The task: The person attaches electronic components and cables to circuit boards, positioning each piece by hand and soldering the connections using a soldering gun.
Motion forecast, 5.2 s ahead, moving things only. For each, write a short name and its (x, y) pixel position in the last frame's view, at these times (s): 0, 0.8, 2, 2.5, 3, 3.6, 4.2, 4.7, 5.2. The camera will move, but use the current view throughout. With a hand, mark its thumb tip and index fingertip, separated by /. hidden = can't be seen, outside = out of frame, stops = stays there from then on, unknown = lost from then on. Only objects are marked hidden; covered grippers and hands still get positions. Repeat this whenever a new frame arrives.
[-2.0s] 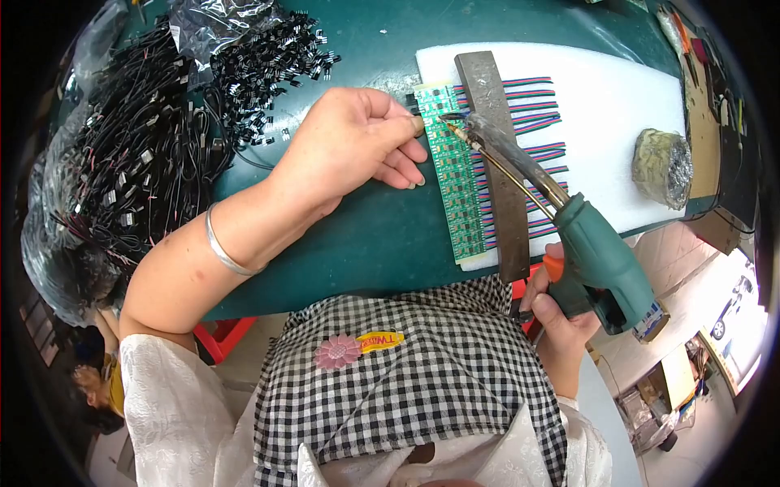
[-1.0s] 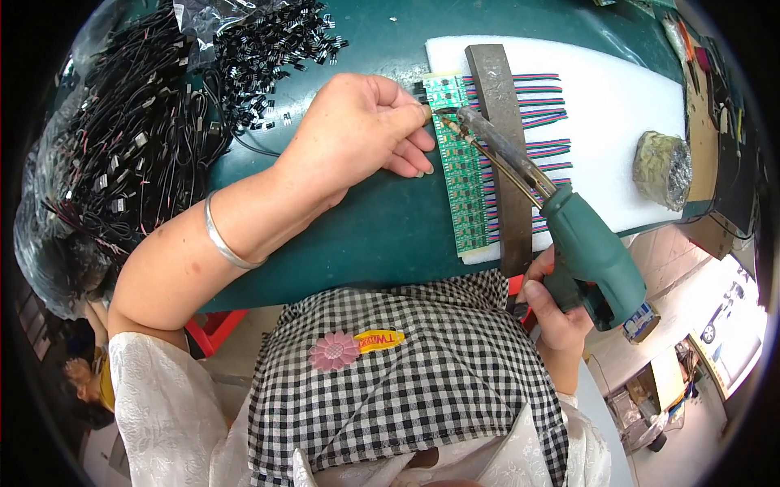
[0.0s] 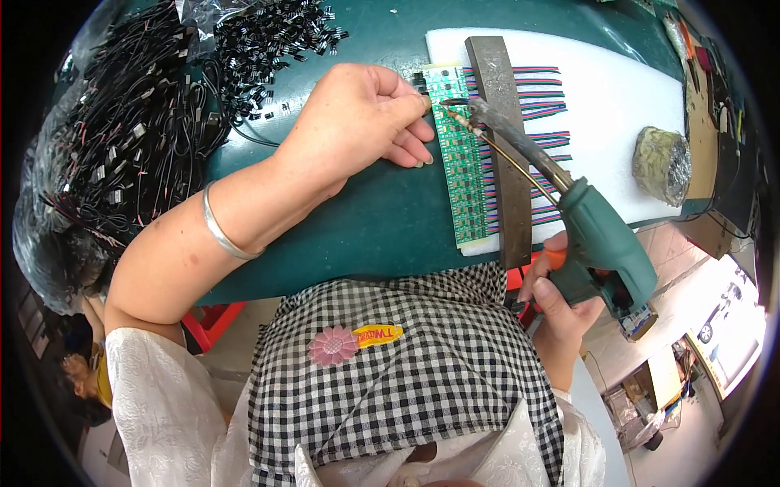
green soldering gun: (585, 209) (614, 214) (695, 264) (671, 233) (618, 188) (577, 173) (616, 210) (611, 227) (574, 225)
small black connector: hidden hidden hidden (285, 109) (366, 161) (496, 259) (434, 115) stops
right hand: (538, 280)/(559, 234) (556, 288)/(575, 234) (653, 312)/(667, 262) (615, 303)/(632, 232) (535, 289)/(570, 204) (497, 255)/(535, 195) (534, 273)/(575, 214) (544, 287)/(573, 228) (527, 292)/(552, 241)

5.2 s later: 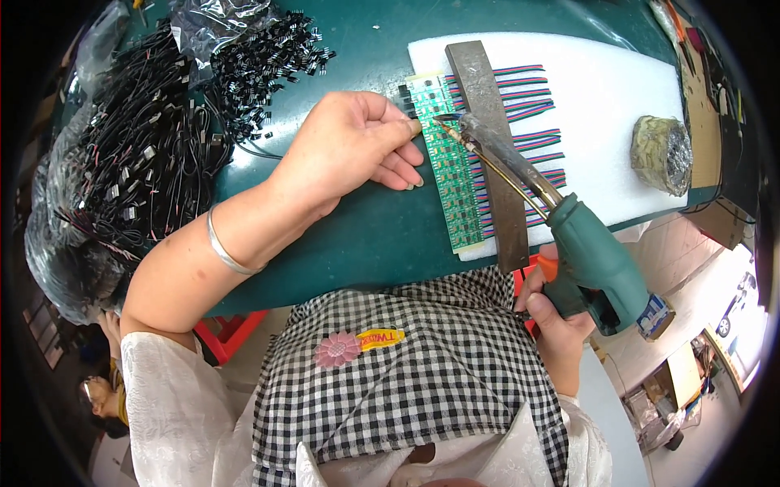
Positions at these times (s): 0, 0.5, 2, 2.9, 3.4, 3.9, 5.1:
green soldering gun: (573, 225) (564, 220) (586, 227) (611, 224) (614, 216) (612, 179) (607, 232)
small black connector: hidden hidden hidden (277, 135) hidden hidden (423, 141)
right hand: (527, 295)/(552, 243) (518, 291)/(540, 249) (538, 297)/(559, 242) (557, 296)/(581, 232) (552, 299)/(577, 229) (533, 290)/(568, 207) (542, 297)/(570, 235)

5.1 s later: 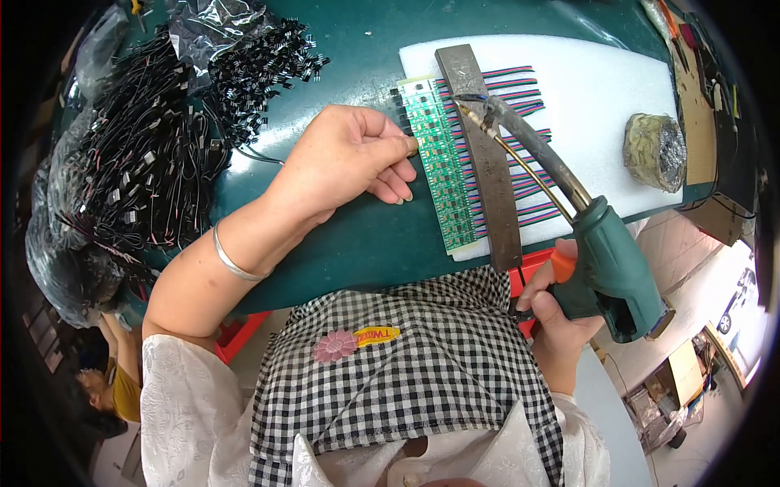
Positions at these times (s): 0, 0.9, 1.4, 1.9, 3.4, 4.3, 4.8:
green soldering gun: (598, 229) (563, 231) (558, 229) (560, 234) (607, 222) (593, 195) (583, 217)
small black connector: hidden hidden hidden hidden (262, 140) (480, 262) (471, 275)
right hand: (535, 294)/(563, 233) (518, 295)/(540, 249) (516, 298)/(538, 250) (515, 297)/(537, 268) (553, 292)/(575, 226) (477, 270)/(530, 204) (468, 284)/(514, 216)

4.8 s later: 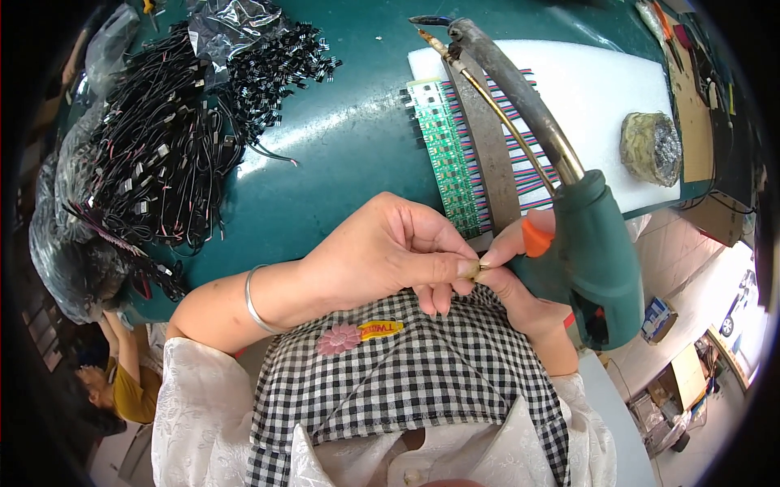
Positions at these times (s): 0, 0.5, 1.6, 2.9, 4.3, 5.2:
green soldering gun: (585, 207) (574, 195) (582, 245) (564, 245) (603, 234) (568, 192)
small black connector: (480, 265) (454, 216) (427, 153) stops
left hand: (469, 265)/(475, 268) (445, 217)/(445, 224) (428, 151)/(418, 163) (430, 151)/(423, 163) (305, 116)/(303, 111) (460, 310)/(480, 297)
right hand: (476, 276)/(520, 208) (480, 265)/(512, 204) (533, 304)/(552, 248) (521, 298)/(541, 275) (558, 295)/(576, 238) (498, 293)/(524, 212)

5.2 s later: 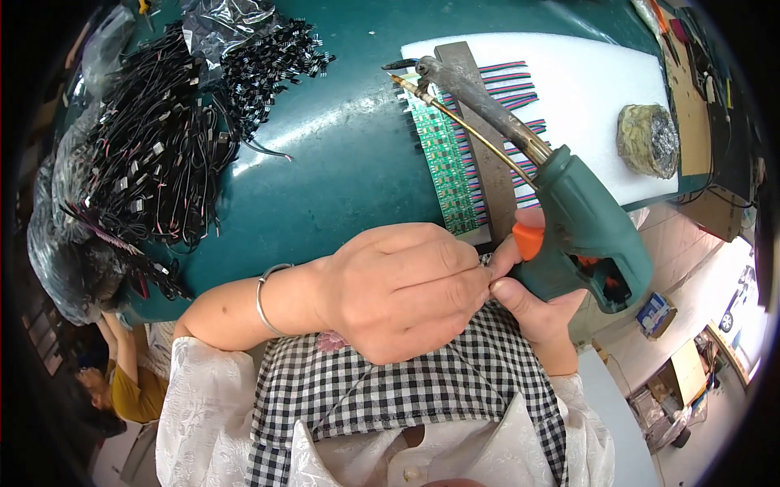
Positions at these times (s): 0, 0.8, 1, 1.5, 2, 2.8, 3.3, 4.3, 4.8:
green soldering gun: (564, 183) (548, 179) (531, 182) (589, 213) (584, 236) (573, 240) (564, 239) (565, 251) (589, 239)
small black connector: hidden (478, 273) (473, 264) (426, 160) stops
left hand: (457, 303)/(477, 289) (456, 283)/(461, 267) (462, 274)/(467, 264) (423, 154)/(424, 168) stops
right hand: (495, 285)/(520, 203) (479, 281)/(509, 203) (477, 268)/(496, 205) (510, 284)/(544, 222) (534, 303)/(555, 243) (534, 301)/(549, 250) (526, 295)/(544, 253) (524, 300)/(543, 273) (545, 304)/(558, 247)

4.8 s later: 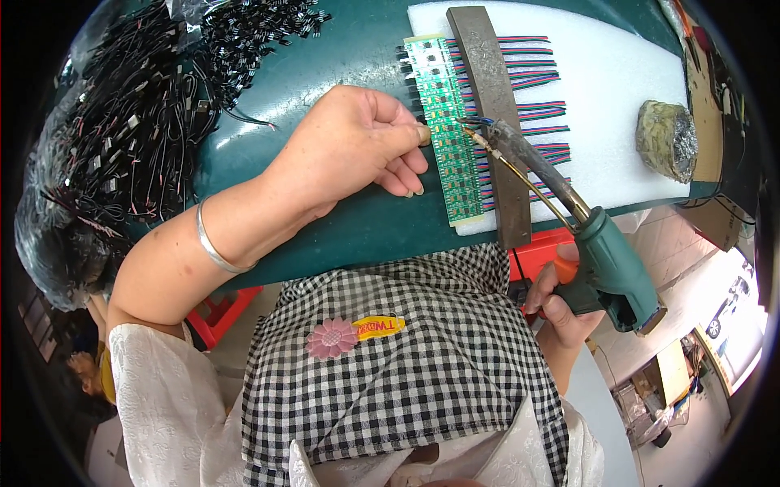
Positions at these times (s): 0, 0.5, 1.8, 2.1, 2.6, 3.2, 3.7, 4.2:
green soldering gun: (600, 237) (578, 235) (708, 258) (708, 265) (652, 206) (563, 174) (616, 203) (602, 248)
small black connector: hidden hidden hidden hidden hidden (482, 252) (427, 150) (430, 148)
left hand: (431, 128)/(426, 145) (433, 128)/(425, 147) (430, 132)/(427, 146) (340, 74)/(340, 72) (354, 105)/(354, 97) (473, 264)/(474, 249) (422, 145)/(421, 158) (433, 143)/(420, 162)
right hand: (549, 303)/(565, 242) (534, 296)/(553, 250) (679, 289)/(681, 256) (668, 301)/(679, 260) (581, 277)/(604, 208) (481, 255)/(518, 190) (532, 265)/(575, 207) (548, 307)/(568, 246)

